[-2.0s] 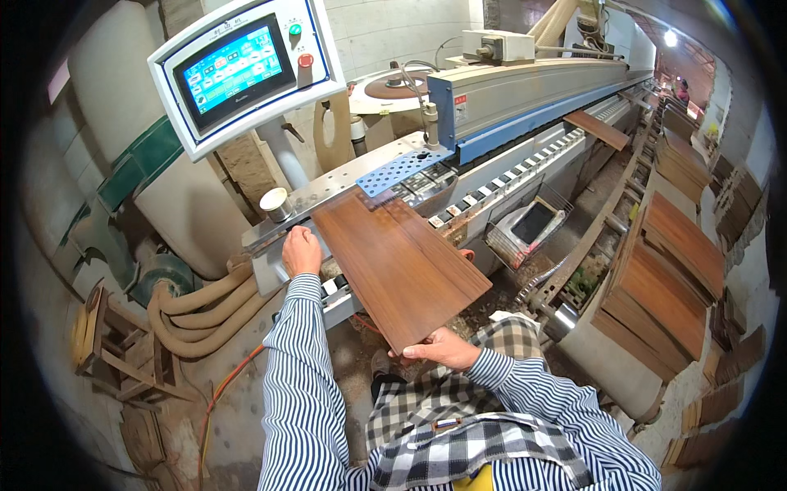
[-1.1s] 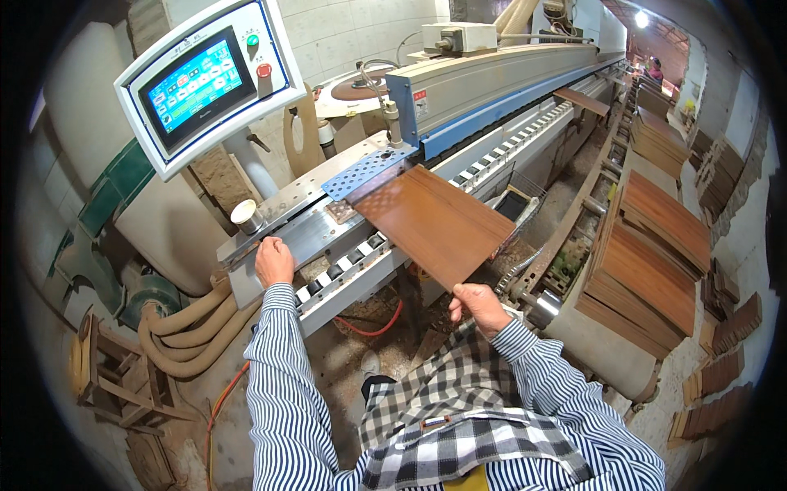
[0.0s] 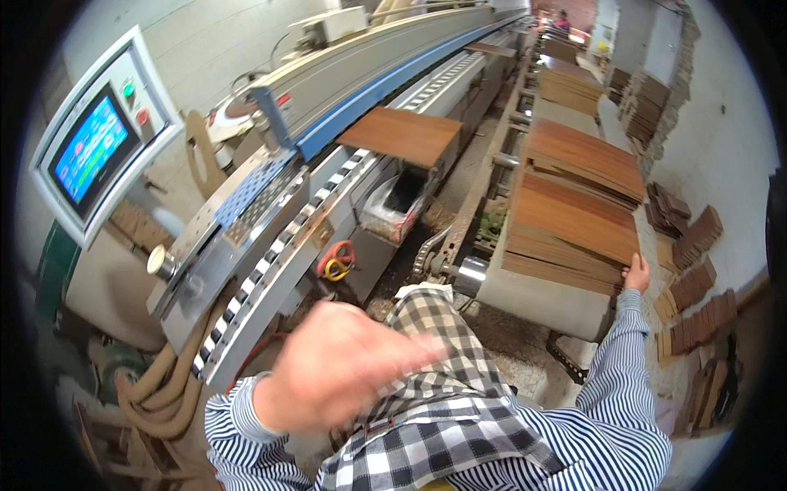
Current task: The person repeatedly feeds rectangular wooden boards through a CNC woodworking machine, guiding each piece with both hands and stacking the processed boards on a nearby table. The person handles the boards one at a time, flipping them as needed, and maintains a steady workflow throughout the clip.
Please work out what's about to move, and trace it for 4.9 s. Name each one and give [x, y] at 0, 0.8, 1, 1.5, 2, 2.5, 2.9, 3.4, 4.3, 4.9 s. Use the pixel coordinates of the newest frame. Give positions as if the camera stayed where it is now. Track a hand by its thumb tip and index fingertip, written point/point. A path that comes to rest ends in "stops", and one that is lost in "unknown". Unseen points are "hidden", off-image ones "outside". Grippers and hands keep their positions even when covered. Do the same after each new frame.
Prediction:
brown wood-grain board: [575, 217] [465, 224] [368, 241] [196, 340] [212, 308] [274, 253] [306, 213] [441, 58] stops
brown wood-grain board: hidden [570, 223] [570, 223] [570, 223] [570, 223] [570, 223] [570, 223] [570, 223] [561, 243] [305, 268]
left hand: [382, 361]/[412, 347] outside outside unknown
right hand: [637, 253]/[639, 254] [555, 284]/[548, 271] [480, 282]/[472, 265] [325, 345]/[317, 342] [325, 326]/[323, 329] [354, 287]/[355, 300] [376, 246]/[376, 267] [572, 237]/[580, 229] [591, 298]/[583, 295] [408, 300]/[397, 288]

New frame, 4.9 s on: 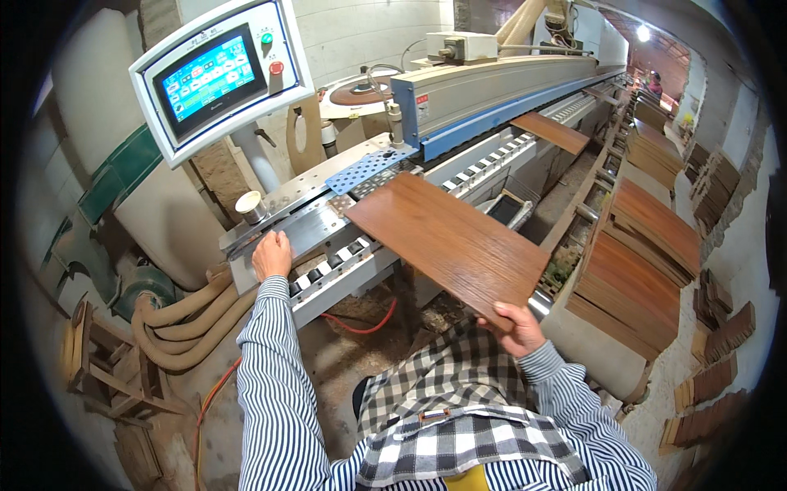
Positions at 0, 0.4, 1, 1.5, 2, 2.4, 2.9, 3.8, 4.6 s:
brown wood-grain board: [449, 243] [390, 244] [404, 232] [428, 220] [475, 194] [601, 109] stops
brown wood-grain board: [633, 285] [633, 285] [633, 285] [633, 285] [633, 285] [633, 285] [629, 285] [477, 243] [376, 249]
right hand: [499, 306]/[490, 294] [411, 317]/[396, 307] [417, 307]/[407, 308] [440, 286]/[431, 293] [497, 247]/[489, 256] [663, 321]/[674, 324] [662, 346]/[662, 346] [530, 311]/[525, 293] [395, 329]/[387, 322]

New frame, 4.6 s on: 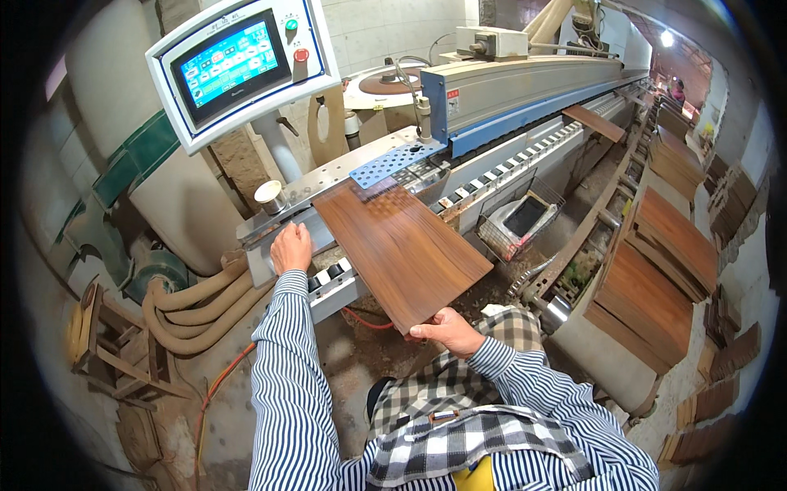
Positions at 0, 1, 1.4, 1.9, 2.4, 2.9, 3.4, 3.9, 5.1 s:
brown wood-grain board: [401, 249] [480, 206] [586, 158] stops
brown wood-grain board: [649, 292] [649, 292] [649, 292] [649, 297] [638, 308] [542, 264] [407, 252] [396, 252] [582, 149]
right hand: [414, 329]/[405, 321] [496, 265]/[490, 293] [591, 278]/[587, 275] [681, 345]/[684, 349] [647, 372]/[644, 366] [584, 339]/[581, 321] [436, 324]/[424, 308] [405, 335]/[396, 322] [543, 254]/[531, 262]

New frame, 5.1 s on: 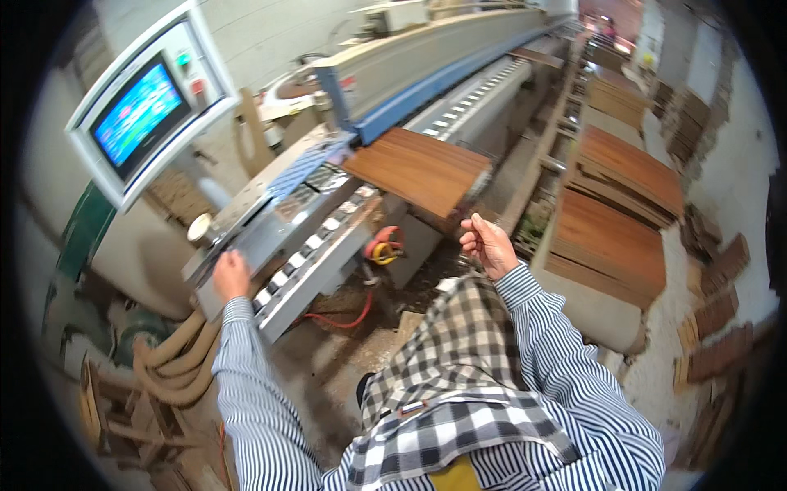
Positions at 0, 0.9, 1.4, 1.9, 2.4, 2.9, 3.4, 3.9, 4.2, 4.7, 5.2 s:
brown wood-grain board: [609, 239] [609, 241] [565, 243] [331, 250] [262, 277] [287, 259] [348, 214] [484, 101] stops
brown wood-grain board: hidden hidden [607, 236] [607, 236] [607, 236] [607, 236] [607, 236] [607, 236] [607, 236] [607, 239] [584, 253]
right hand: [477, 219]/[468, 230] [650, 295]/[649, 295] [597, 309]/[595, 299] [433, 284]/[424, 274] [348, 343]/[331, 328] [362, 323]/[353, 320] [407, 269]/[404, 288] [488, 224]/[475, 231] [632, 266]/[641, 263] [650, 290]/[655, 292] [605, 309]/[602, 302]

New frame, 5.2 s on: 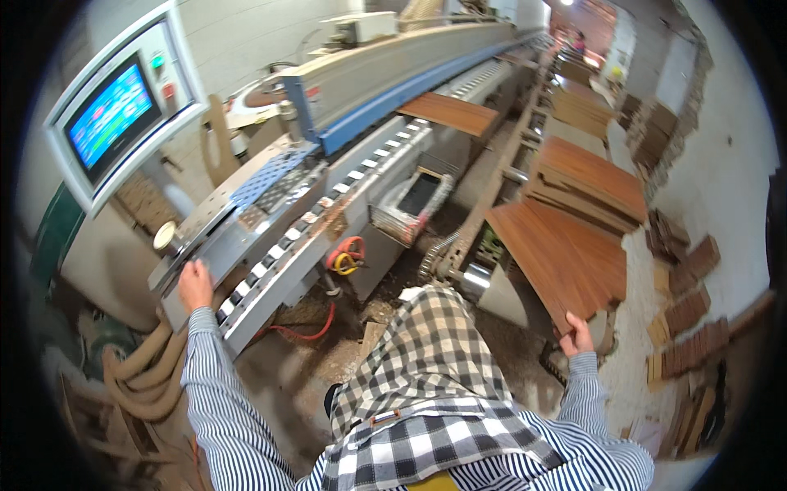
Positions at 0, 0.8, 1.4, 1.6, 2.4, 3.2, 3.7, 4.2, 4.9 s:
brown wood-grain board: [547, 260] [287, 263] [263, 275] [272, 263] [347, 198] [438, 123] stops
brown wood-grain board: [599, 258] [599, 258] [599, 258] [599, 258] [599, 258] [571, 246] [565, 263] [417, 239] [230, 289]
right hand: [572, 313]/[568, 307] [352, 310]/[343, 303] [317, 342]/[311, 334] [327, 329]/[321, 324] [398, 242]/[396, 263] [617, 287]/[624, 288] [584, 322]/[579, 318] [505, 300]/[496, 283] [313, 352]/[298, 343]

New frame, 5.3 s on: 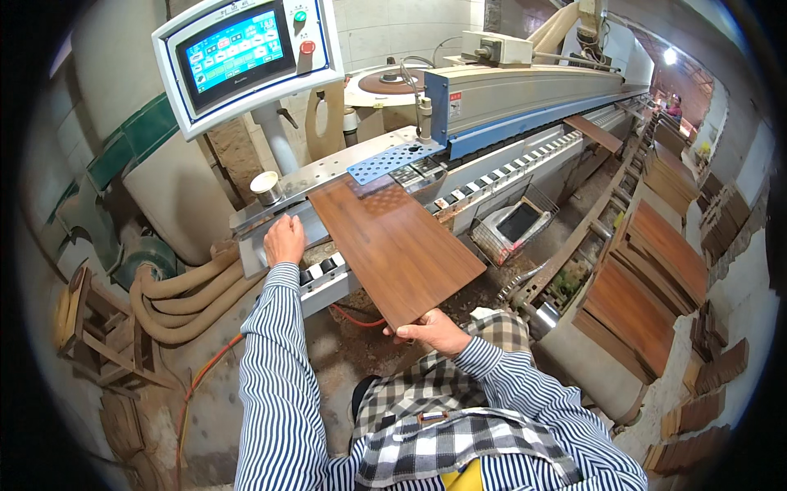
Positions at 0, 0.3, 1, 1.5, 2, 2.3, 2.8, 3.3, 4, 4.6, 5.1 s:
brown wood-grain board: [393, 248] [426, 234] [510, 200] [592, 177] stops
brown wood-grain board: [632, 311] [632, 311] [632, 311] [632, 311] [628, 317] [616, 326] [502, 251] [387, 254] [404, 242] [460, 210] [499, 186]
right hand: [400, 329]/[389, 318] [430, 307]/[419, 303] [514, 253]/[501, 268] [656, 356]/[663, 360] [641, 383]/[643, 383] [613, 384]/[611, 378] [549, 324]/[544, 309] [404, 336]/[387, 319] [414, 319]/[407, 313] [486, 267]/[478, 285] [597, 310]/[600, 304]

